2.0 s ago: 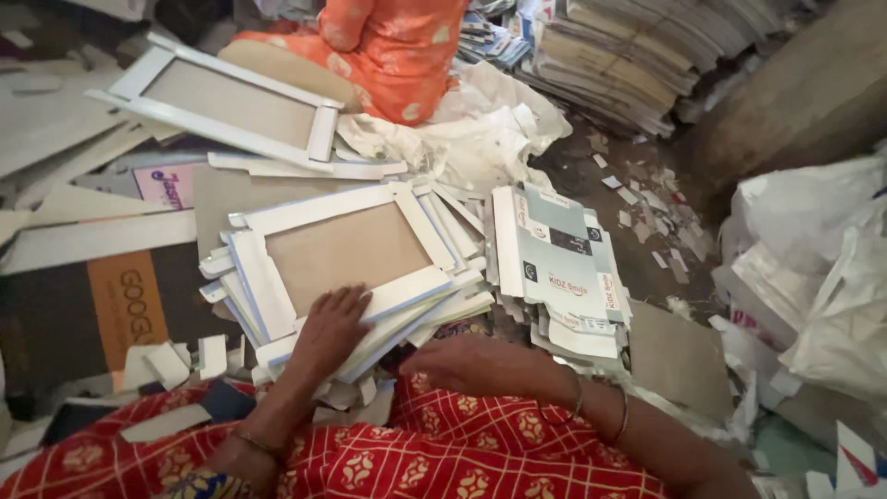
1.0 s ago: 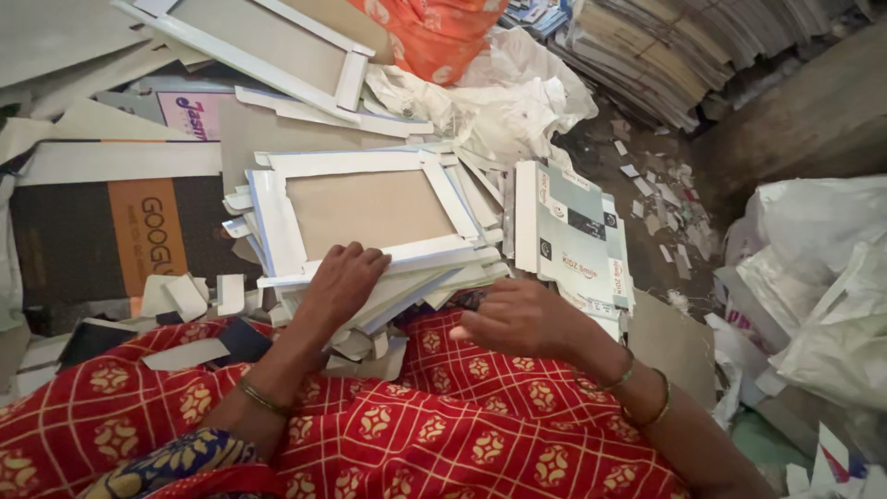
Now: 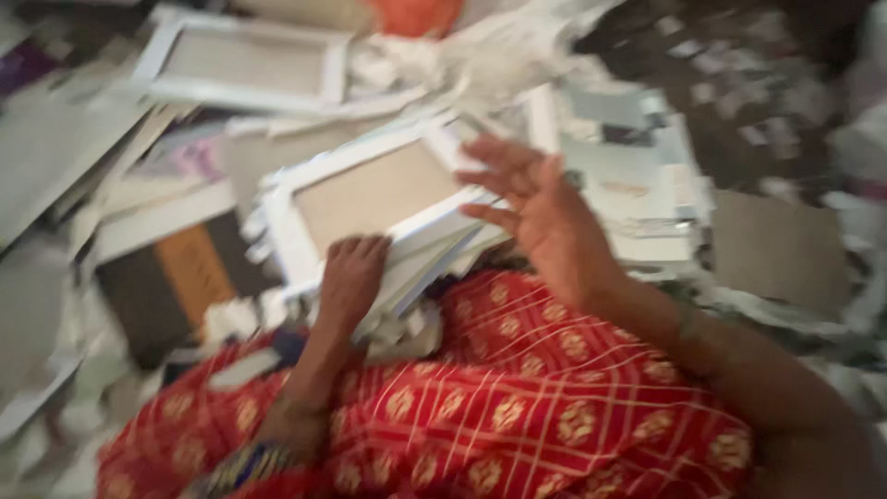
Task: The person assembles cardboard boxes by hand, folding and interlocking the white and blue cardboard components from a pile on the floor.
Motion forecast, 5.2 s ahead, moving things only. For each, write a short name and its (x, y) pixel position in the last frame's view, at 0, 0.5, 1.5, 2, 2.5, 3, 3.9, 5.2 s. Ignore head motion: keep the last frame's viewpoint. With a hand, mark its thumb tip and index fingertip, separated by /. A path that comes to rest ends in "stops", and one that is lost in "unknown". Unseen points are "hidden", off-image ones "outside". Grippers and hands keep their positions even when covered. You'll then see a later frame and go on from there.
blue THE BOYZ cardboard box: (374, 194) (374, 194) (374, 194) (374, 197) (387, 209) (259, 106) (331, 154) (331, 187)
left hand: (381, 258)/(386, 240) (380, 251)/(386, 233) (381, 254)/(389, 235) (377, 252)/(383, 234) (349, 234)/(351, 223) (153, 239)/(176, 232) (307, 244)/(306, 226) (308, 240)/(306, 233)
right hand: (551, 177)/(489, 160) (448, 283)/(482, 277) (515, 351)/(510, 294) (457, 337)/(457, 324) (487, 214)/(495, 138) (506, 214)/(509, 156) (505, 241)/(459, 218) (473, 258)/(482, 203)

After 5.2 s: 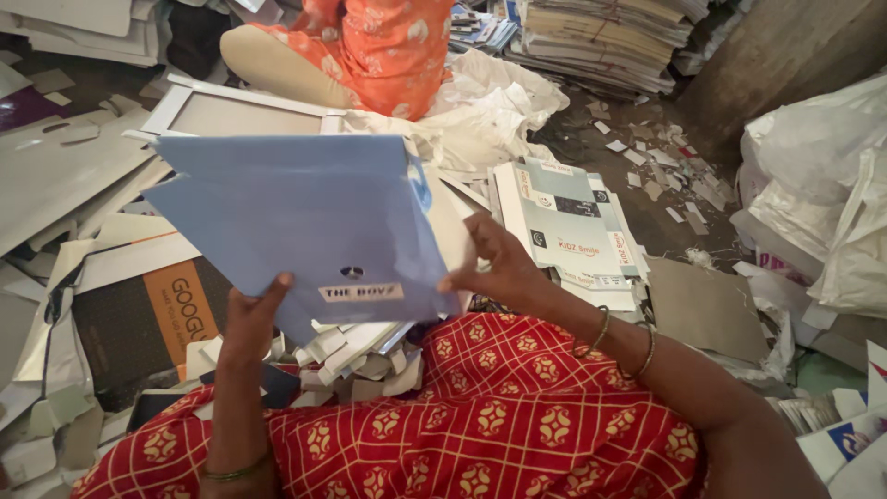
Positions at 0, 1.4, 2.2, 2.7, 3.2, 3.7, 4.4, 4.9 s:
blue THE BOYZ cardboard box: (316, 229) (293, 250) (364, 189) (362, 204) (373, 216) (393, 178) (312, 230) (368, 267)
left hand: (290, 276)/(287, 271) (172, 244)/(161, 247) (252, 238)/(250, 225) (209, 266)/(225, 244) (238, 261)/(217, 249) (332, 274)/(359, 265) (226, 277)/(246, 260) (296, 333)/(247, 306)
right hand: (444, 290)/(452, 243) (447, 263)/(424, 250) (469, 214)/(460, 204) (481, 201)/(478, 195) (479, 198)/(481, 194) (450, 230)/(451, 204) (454, 215)/(482, 165) (449, 243)/(477, 194)

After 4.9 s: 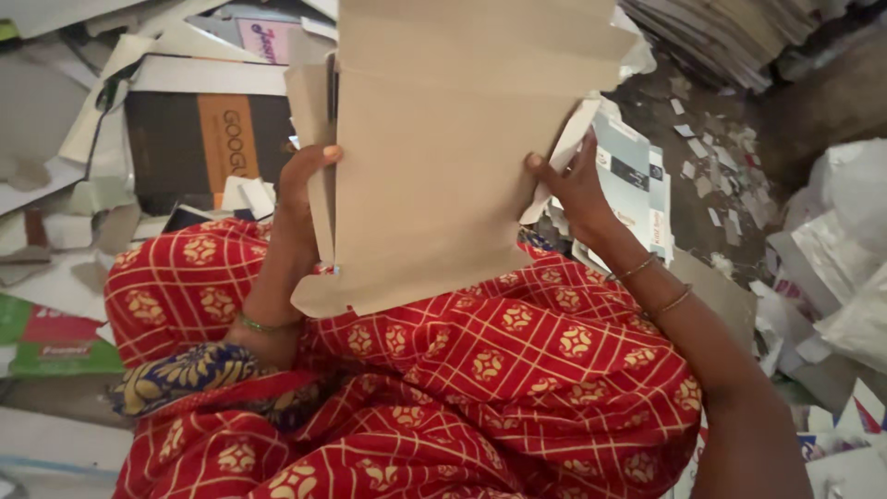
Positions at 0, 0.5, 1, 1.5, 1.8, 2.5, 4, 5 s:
blue THE BOYZ cardboard box: (443, 159) (471, 114) (487, 127) (474, 138) (506, 126) (582, 66) outside (268, 146)
small blue and white cardboard tab: hidden hidden hidden hidden (130, 101) (204, 166) stops
left hand: (362, 199)/(329, 154) (292, 106)/(291, 86) (311, 114)/(266, 58) (296, 94)/(298, 88) (149, 67)/(149, 64) (350, 136)/(356, 133) outside (406, 194)/(400, 192)
right hand: (533, 160)/(570, 122) (613, 126)/(611, 119) (627, 122)/(635, 101) (617, 120)/(627, 100) (635, 115)/(648, 93) (668, 103)/(677, 88) (491, 204)/(482, 186) (424, 193)/(415, 188)

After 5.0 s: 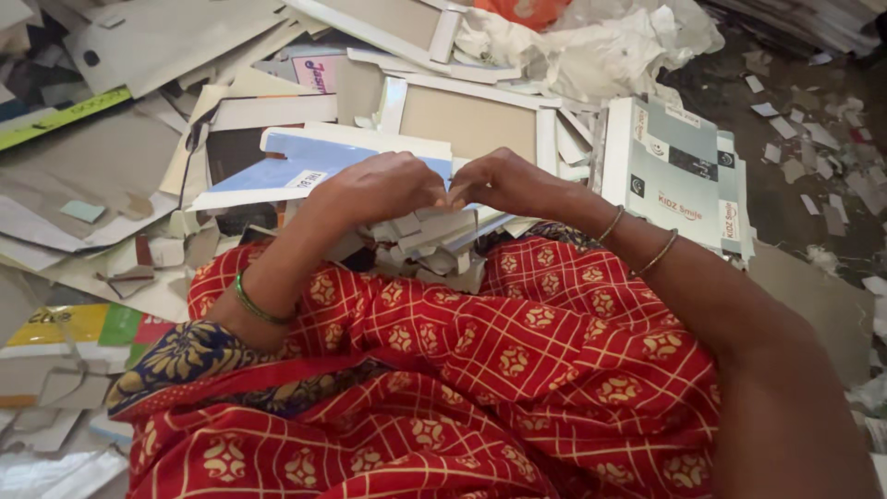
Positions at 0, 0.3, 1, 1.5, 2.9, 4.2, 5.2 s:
blue THE BOYZ cardboard box: (319, 169) (316, 167) (322, 164) (360, 152) (400, 43) (513, 12) outside
small blue and white cardboard tab: hidden hidden hidden hidden hidden (436, 109) (369, 228)
left hand: (438, 203)/(435, 202) (431, 181)/(431, 182) (419, 187)/(420, 183) (389, 197)/(408, 187) outside (446, 138)/(466, 136) (359, 137)/(358, 126)
right hand: (456, 201)/(447, 197) (455, 183)/(457, 182) (446, 185)/(439, 179) (447, 181)/(439, 178) (569, 71)/(626, 25) (509, 51)/(529, 28) (558, 30)/(564, 9)

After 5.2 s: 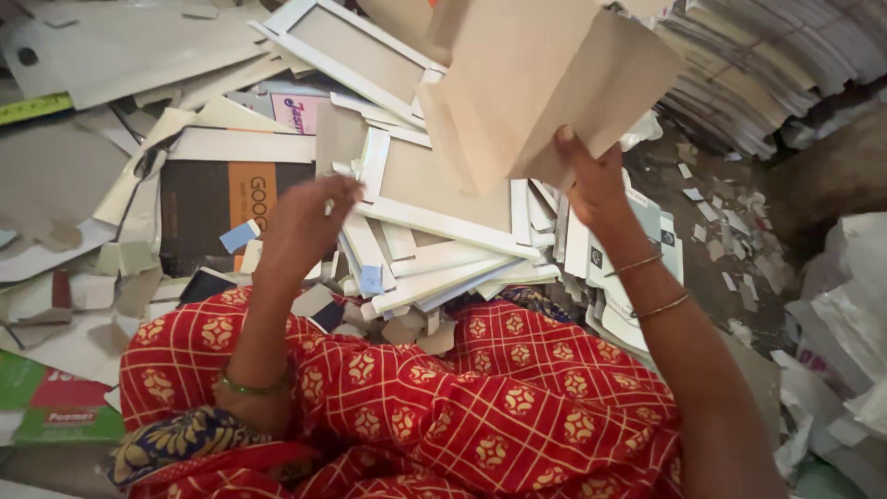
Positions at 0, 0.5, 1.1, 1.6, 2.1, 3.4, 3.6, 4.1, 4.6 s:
blue THE BOYZ cardboard box: (541, 83) (444, 147) (316, 177) (350, 269) (360, 269) (279, 139) (341, 121) (462, 86) (544, 147)
left hand: (357, 205)/(355, 191) (415, 189)/(321, 81) (441, 73)/(440, 66) (435, 256)/(437, 229) (439, 231)/(437, 232) (207, 40)/(208, 30) unknown
right hand: (562, 132)/(566, 112) (557, 157)/(555, 143) (538, 190)/(569, 100) (459, 244)/(458, 238) (460, 238)/(468, 233) (575, 168)/(571, 163) (538, 231)/(515, 208) (627, 133)/(532, 154) (693, 166)/(682, 127)

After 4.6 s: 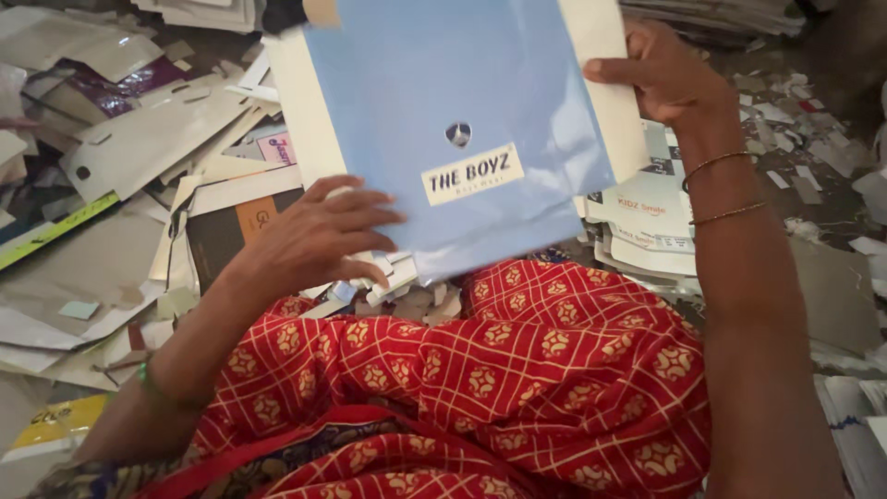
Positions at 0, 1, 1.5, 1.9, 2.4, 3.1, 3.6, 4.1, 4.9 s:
blue THE BOYZ cardboard box: (450, 104) (455, 139) (444, 125) (458, 181) (458, 118) (442, 85) (443, 108) (549, 110) (628, 180)
left hand: (376, 269)/(386, 250) (361, 187)/(345, 147) (340, 182)/(341, 191) (278, 116)/(350, 116) (338, 78)/(334, 48) (295, 97)/(264, 63) (320, 118)/(297, 93) (328, 98)/(335, 80) (343, 245)/(346, 229)
right hand: (591, 68)/(575, 36) (592, 82)/(581, 46) (568, 82)/(573, 62) (567, 110)/(568, 86) (589, 63)/(598, 35) (719, 10)/(630, 2) (638, 78)/(662, 40) (783, 112)/(812, 99) (645, 247)/(669, 242)

